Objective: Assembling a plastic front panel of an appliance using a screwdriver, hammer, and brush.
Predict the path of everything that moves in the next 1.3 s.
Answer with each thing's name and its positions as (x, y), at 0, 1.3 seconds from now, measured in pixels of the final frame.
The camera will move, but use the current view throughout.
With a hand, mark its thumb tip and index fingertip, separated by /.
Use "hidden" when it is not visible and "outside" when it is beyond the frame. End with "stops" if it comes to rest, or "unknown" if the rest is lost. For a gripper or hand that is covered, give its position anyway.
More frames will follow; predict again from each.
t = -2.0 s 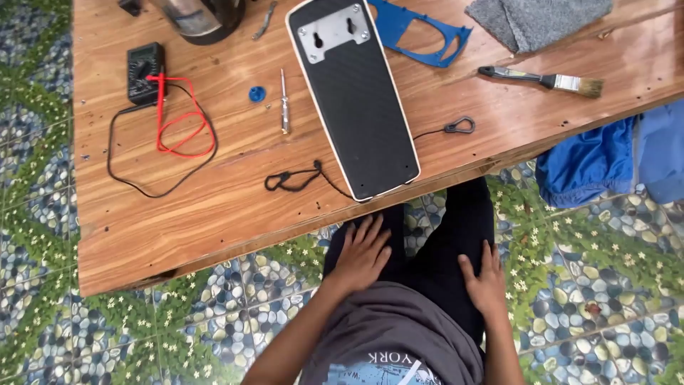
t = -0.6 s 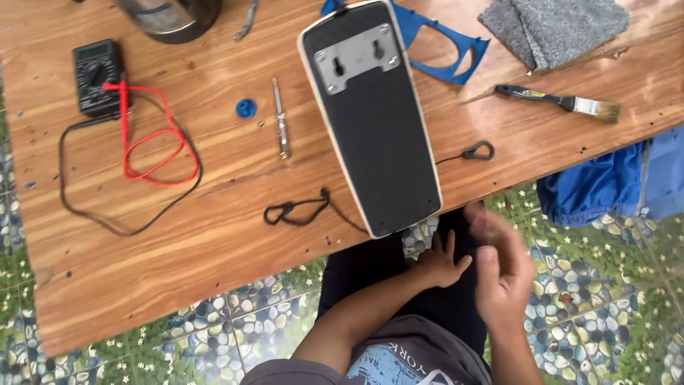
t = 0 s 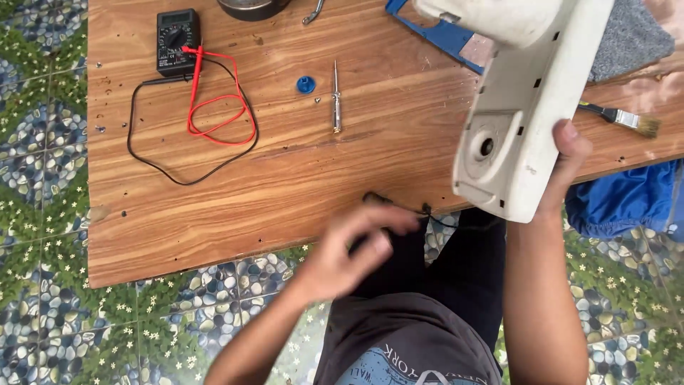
white fan base with neck and pull cords: (526, 107) (409, 91)
left hand: (389, 240)/(411, 225) (428, 101)/(381, 66)
right hand: (560, 125)/(533, 86) (425, 85)/(436, 53)

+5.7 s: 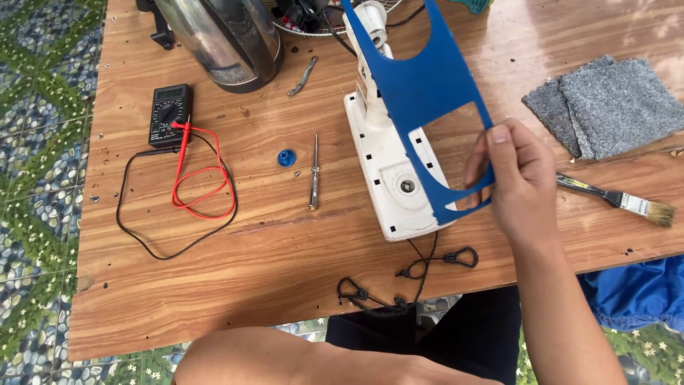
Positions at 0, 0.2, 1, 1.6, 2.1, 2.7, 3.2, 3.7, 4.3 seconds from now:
blue plastic front panel: (425, 91) (397, 101) (387, 106) (395, 113) (391, 111) (400, 160) (389, 145) (393, 142) (398, 147)
right hand: (494, 128)/(477, 154) (458, 136)/(436, 143) (428, 140)/(415, 151) (436, 174)/(430, 148) (435, 190)/(432, 167) (448, 219)/(444, 223) (441, 186)/(445, 204) (433, 178)/(442, 195) (436, 196)/(450, 184)

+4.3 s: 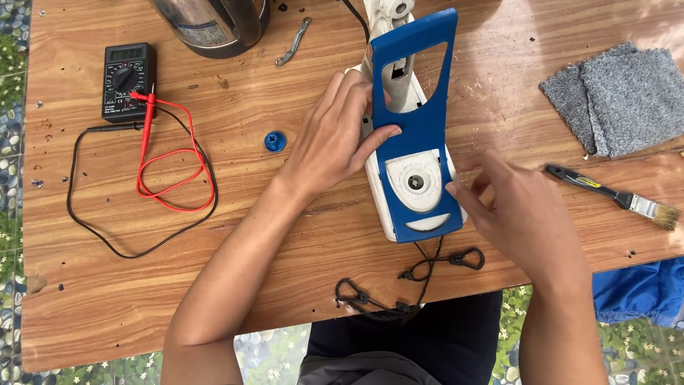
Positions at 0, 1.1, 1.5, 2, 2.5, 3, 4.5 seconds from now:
blue plastic front panel: (413, 134) (409, 131) (408, 130) (407, 129) (404, 129) (400, 130) (397, 79)
left hand: (401, 128)/(372, 105) (396, 124)/(369, 101) (397, 124)/(371, 102) (395, 121)/(369, 101) (377, 101)/(364, 113) (368, 95)/(363, 115) (310, 61)/(326, 33)
right hand: (450, 191)/(466, 177) (415, 221)/(436, 139) (430, 209)/(436, 144) (436, 211)/(438, 144) (433, 201)/(446, 149) (430, 198)/(447, 161) (492, 142)/(495, 108)

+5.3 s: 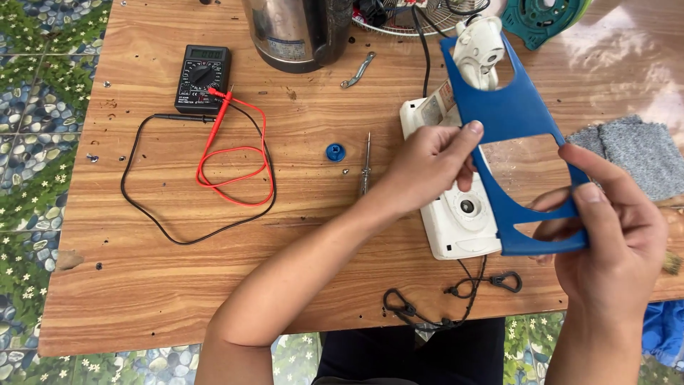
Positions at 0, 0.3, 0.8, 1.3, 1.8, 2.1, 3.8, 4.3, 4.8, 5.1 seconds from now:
blue plastic front panel: (508, 123) (499, 144) (470, 163) (463, 167) (461, 164) (461, 165) (452, 166) stops
claw hammer with yellow and black handle: hidden hidden hidden hidden hidden hidden hidden (650, 315) (556, 341) (587, 369)
left hand: (481, 125)/(472, 170) (474, 138)/(477, 183) (454, 162)/(432, 191) (457, 192)/(445, 149) (448, 250)/(439, 173) (453, 248)/(443, 169) (440, 252)/(457, 169) (436, 242)/(445, 169) (424, 244)/(449, 171) (419, 244)/(448, 170)
right hand: (580, 183)/(569, 147) (569, 185)/(556, 159) (514, 208)/(508, 185) (495, 236)/(504, 189) (483, 262)/(505, 191) (477, 261)/(505, 194) unknown

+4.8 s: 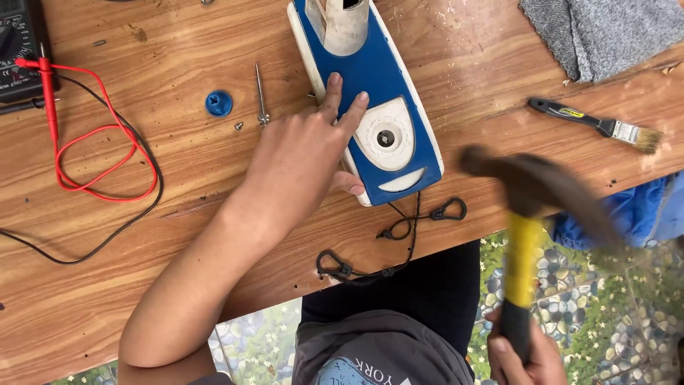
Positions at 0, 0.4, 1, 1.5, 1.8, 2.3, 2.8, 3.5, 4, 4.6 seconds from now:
claw hammer with yellow and black handle: (523, 251) (553, 275) (579, 181) (495, 173) (501, 164) (520, 145) (485, 129) (479, 106) (468, 170) (419, 129)
left hand: (357, 191)/(367, 94) (353, 192)/(367, 93) (361, 189)/(344, 87) (363, 189)/(345, 88) (360, 194)/(339, 91) (350, 174)/(337, 84) (348, 172)/(335, 88) (320, 148)/(350, 104) (313, 148)/(328, 106) (377, 194)/(343, 159)
right hand: (494, 338)/(486, 318) (496, 343)/(492, 321) (515, 295)/(505, 277) (496, 284)/(478, 272) (500, 266)/(483, 248) (503, 258)/(493, 259) (493, 233)/(478, 219) (488, 213)/(477, 206) (481, 280)/(473, 255) (449, 236)/(451, 234)

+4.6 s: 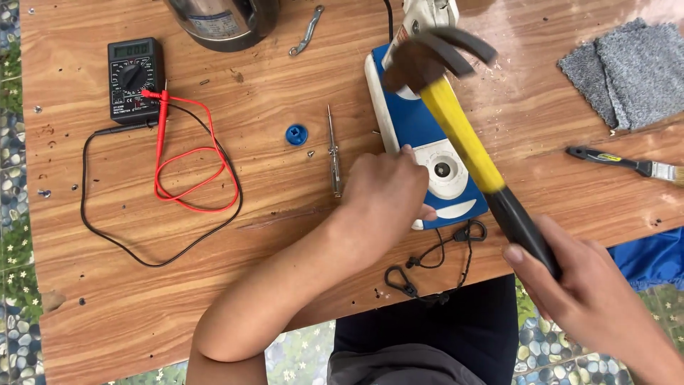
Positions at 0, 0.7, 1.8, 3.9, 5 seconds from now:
claw hammer with yellow and black handle: (476, 160) (435, 97) (541, 82) hidden (557, 239)
left hand: (433, 216)/(402, 184) (409, 189)/(414, 158) (438, 227)/(416, 165) (514, 237)/(463, 121) (620, 287)/(608, 316)
right hand: (505, 256)/(505, 256) (455, 178)/(466, 192) (540, 160)/(534, 171) unknown

